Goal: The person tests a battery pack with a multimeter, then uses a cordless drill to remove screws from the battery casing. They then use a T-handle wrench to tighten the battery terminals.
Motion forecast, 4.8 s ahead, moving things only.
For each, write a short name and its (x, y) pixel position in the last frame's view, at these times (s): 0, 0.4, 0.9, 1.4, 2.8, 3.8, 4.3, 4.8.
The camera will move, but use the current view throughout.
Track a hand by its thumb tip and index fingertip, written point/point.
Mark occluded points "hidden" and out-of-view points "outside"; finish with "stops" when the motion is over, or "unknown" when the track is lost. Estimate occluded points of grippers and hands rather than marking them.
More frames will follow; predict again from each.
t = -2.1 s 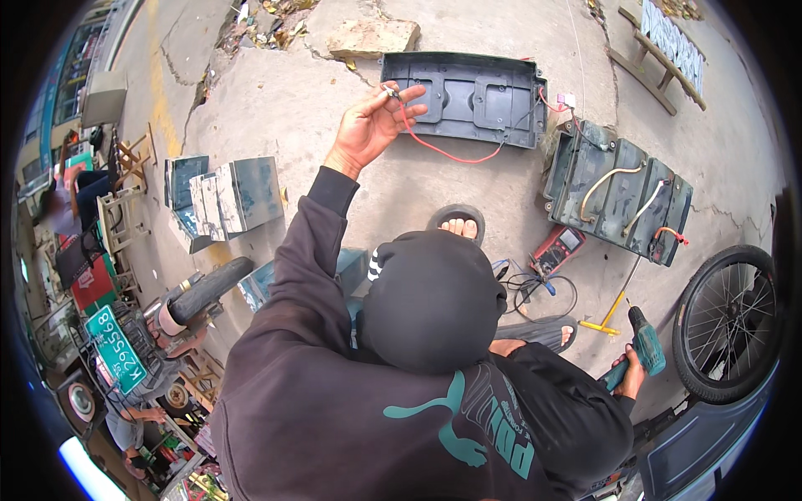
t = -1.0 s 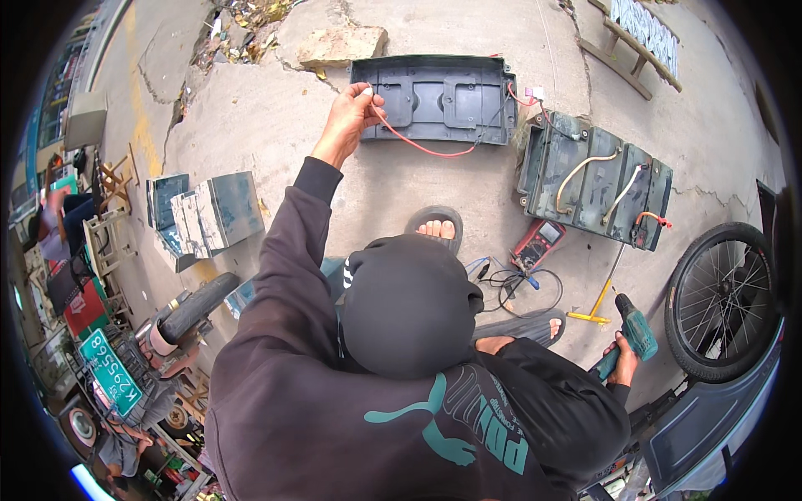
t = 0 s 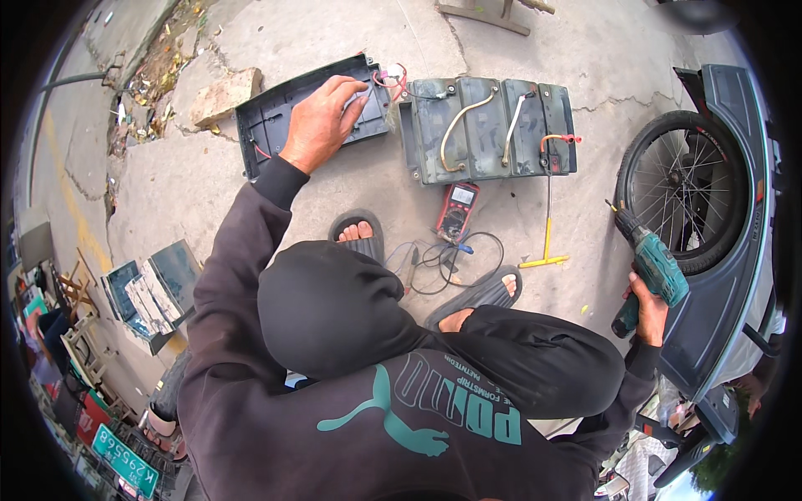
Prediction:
teal cordless drill: (655, 263) (599, 134) (537, 91) (505, 43) (500, 53) (594, 109) (668, 264) (667, 223)
black wire with terminal: (426, 95) (440, 95) (445, 97) (447, 98) (443, 88) (268, 71) (295, 131) hidden
left hand: (363, 103)/(362, 88) (430, 112)/(427, 108) (428, 116)/(430, 111) (432, 114)/(435, 105) (445, 96)/(444, 81) (256, 60)/(256, 60) (279, 111)/(271, 110) (484, 131)/(493, 114)
right hand: (632, 275)/(634, 266) (574, 170)/(573, 153) (516, 124)/(519, 119) (511, 92)/(517, 89) (513, 95)/(517, 90) (549, 154)/(544, 127) (637, 276)/(634, 250) (641, 240)/(632, 216)

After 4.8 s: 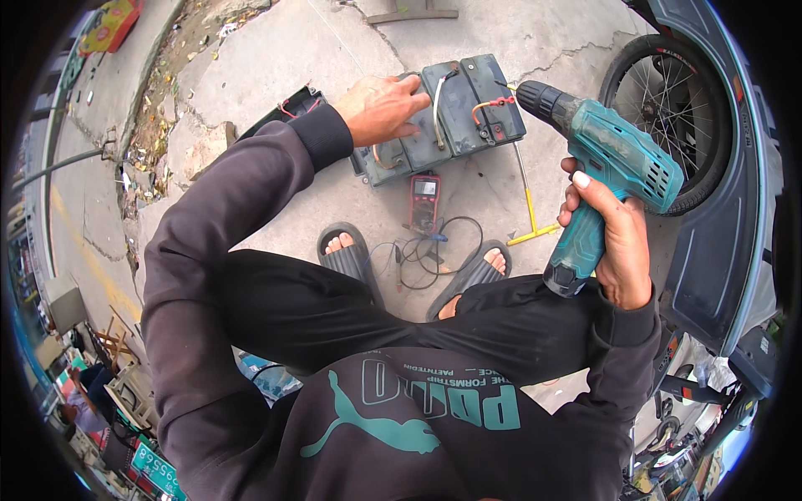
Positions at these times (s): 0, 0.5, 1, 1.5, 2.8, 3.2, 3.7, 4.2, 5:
teal cordless drill: (614, 150) (615, 171) (610, 174) (605, 170) (575, 147) (562, 143) (545, 157) (547, 136) (545, 137)
white jumper cable: (436, 106) (434, 106) (430, 103) (431, 103) (431, 123) stops
left hand: (413, 123)/(418, 104) (424, 117)/(429, 110) (424, 113)/(428, 106) (420, 112)/(429, 106) (480, 114)/(476, 109) (477, 120)/(471, 111) stops
right hand: (581, 179)/(573, 157) (577, 200)/(572, 181) (572, 202)/(567, 185) (568, 199)/(564, 181) (547, 178)/(550, 169) (538, 172)/(539, 167) (540, 187)/(542, 172) (538, 164)/(539, 146) (546, 168)/(546, 147)

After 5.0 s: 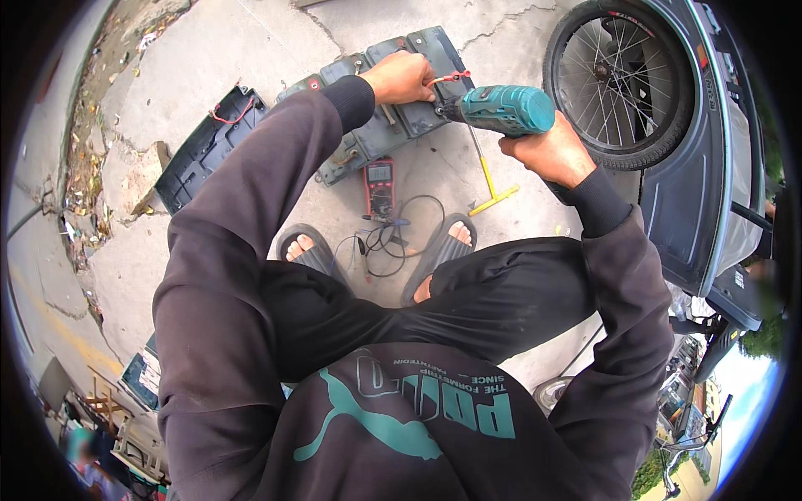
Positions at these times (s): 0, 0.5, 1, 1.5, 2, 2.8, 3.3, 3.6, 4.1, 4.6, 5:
teal cordless drill: (505, 110) (496, 106) (446, 240) (403, 216) (519, 102) (491, 41) (449, 6) (456, 8) (453, 7) (449, 4) (444, 7)
short orange wire with red end: (442, 79) (440, 73) (366, 173) (317, 196) stops
white jumper cable: (387, 113) (387, 113) (387, 113) (387, 113) (387, 113) (382, 94) (380, 92) stops
left hand: (430, 97)/(423, 89) (428, 94)/(421, 85) (367, 197)/(355, 201) (326, 212)/(323, 219) (324, 176)/(310, 178) (394, 58)/(411, 39) (392, 57)/(387, 43) (394, 60)/(388, 54) (395, 63)/(390, 53) (398, 58)/(396, 39) (399, 56)/(399, 42)
right hand: (510, 141)/(507, 120) (506, 141)/(508, 123) (470, 246)/(466, 228) (414, 248)/(411, 224) (493, 139)/(494, 131) (467, 68)/(468, 72) (459, 45)/(461, 40) (462, 46)/(471, 49) stops

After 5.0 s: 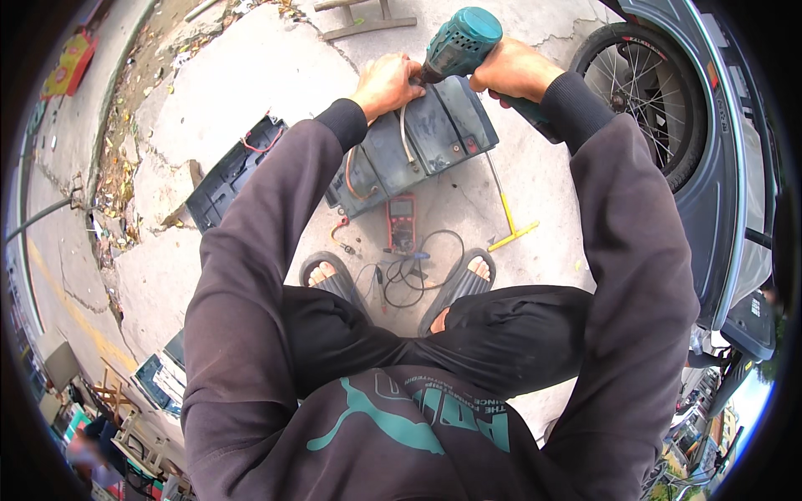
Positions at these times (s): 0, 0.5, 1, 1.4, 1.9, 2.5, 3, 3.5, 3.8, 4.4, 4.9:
teal cordless drill: (460, 45) (552, 73) (532, 176) (494, 173) (466, 187) (470, 169) (460, 177) (530, 281) (509, 295) (517, 285) (517, 285)
yellow T-handle wrench: (506, 207) (506, 207) (506, 207) (506, 207) (506, 207) (506, 207) (506, 207) (506, 207) (506, 207) (550, 215) (513, 218)
white jumper cable: (402, 124) (400, 123) (387, 141) (388, 133) (391, 128) (410, 125) (401, 123) (410, 125) (410, 125) (392, 118) (404, 120)
left hand: (421, 92)/(422, 78) (426, 83)/(423, 73) (353, 95)/(351, 87) (355, 88)/(353, 81) (365, 79)/(365, 76) (398, 68)/(401, 68) (386, 65)/(389, 67) (401, 64)/(396, 61) (412, 58)/(404, 59) (376, 54)/(371, 62) (384, 59)/(380, 66)
right hand: (478, 82)/(484, 82) (523, 106)/(530, 95) (508, 203)/(506, 188) (482, 202)/(482, 188) (496, 193)/(485, 173) (492, 201)/(492, 184) (498, 196)/(491, 176) (530, 290)/(539, 286) (519, 272)/(526, 268) (565, 223)/(550, 226) (549, 226)/(541, 209)

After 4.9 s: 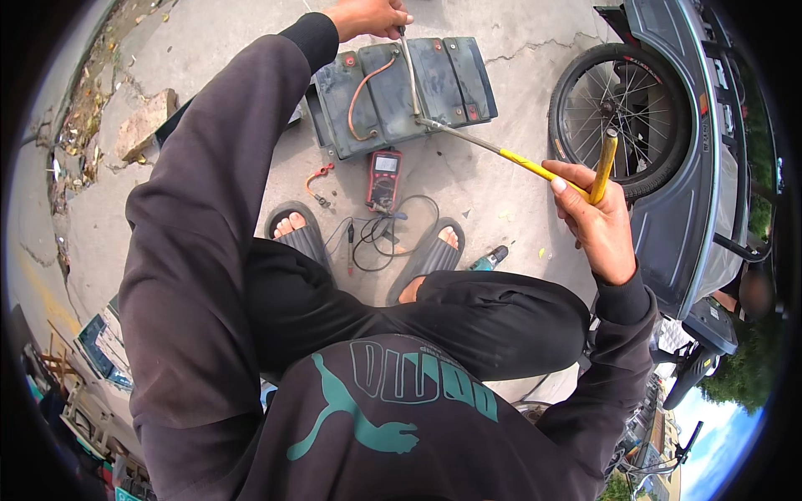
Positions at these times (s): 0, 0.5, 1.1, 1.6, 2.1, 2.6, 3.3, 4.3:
yellow T-handle wrench: (533, 167) (522, 139) (501, 102) (467, 82) (465, 84) (496, 91) (505, 116) (510, 92)
white jumper cable: (411, 75) (408, 75) (415, 74) (425, 78) (441, 103) (430, 99) (416, 94) (407, 113)
left hand: (405, 15)/(398, 22) (401, 18)/(394, 23) (419, 22)/(416, 29) (448, 29)/(443, 36) (482, 67)/(475, 79) (484, 89)/(481, 98) (441, 38)/(439, 54) (457, 102)/(470, 107)
right hand: (557, 184)/(546, 172) (555, 145)/(541, 142) (504, 69)/(539, 75) (568, 52)/(533, 75) (597, 98)/(566, 80) (599, 130)/(537, 100) (536, 118)/(518, 95) (530, 66)/(535, 57)

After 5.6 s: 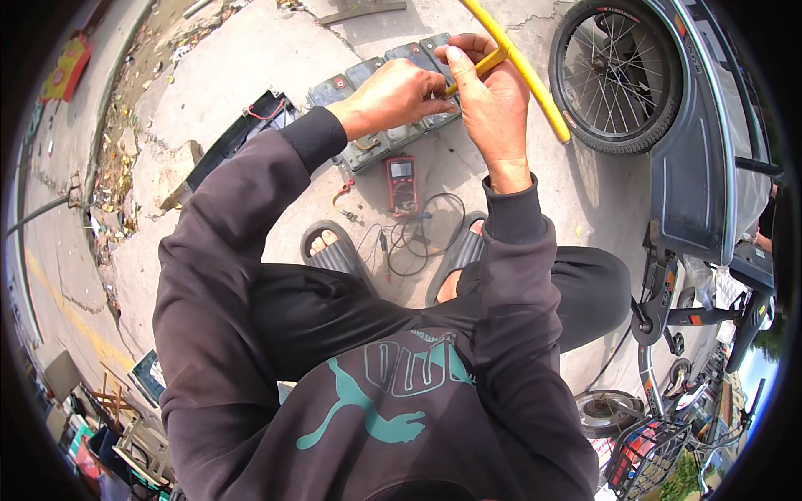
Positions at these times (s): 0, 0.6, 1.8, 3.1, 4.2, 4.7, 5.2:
yellow T-handle wrench: (482, 65) (500, 72) (601, 118) (609, 112) (518, 82) (519, 120) (452, 132)
white jumper cable: hidden (414, 108) (448, 213) stops
left hand: (448, 108)/(435, 95) (446, 96)/(422, 93) (494, 143)/(491, 135) (461, 140)/(445, 145) (502, 96)/(470, 89) (357, 136)/(331, 147) (360, 139)/(344, 145)
right hand: (451, 56)/(450, 46) (513, 50)/(497, 53) (646, 100)/(627, 100) (649, 96)/(631, 95) (564, 90)/(539, 75) (583, 120)/(558, 119) (489, 123)/(480, 127)

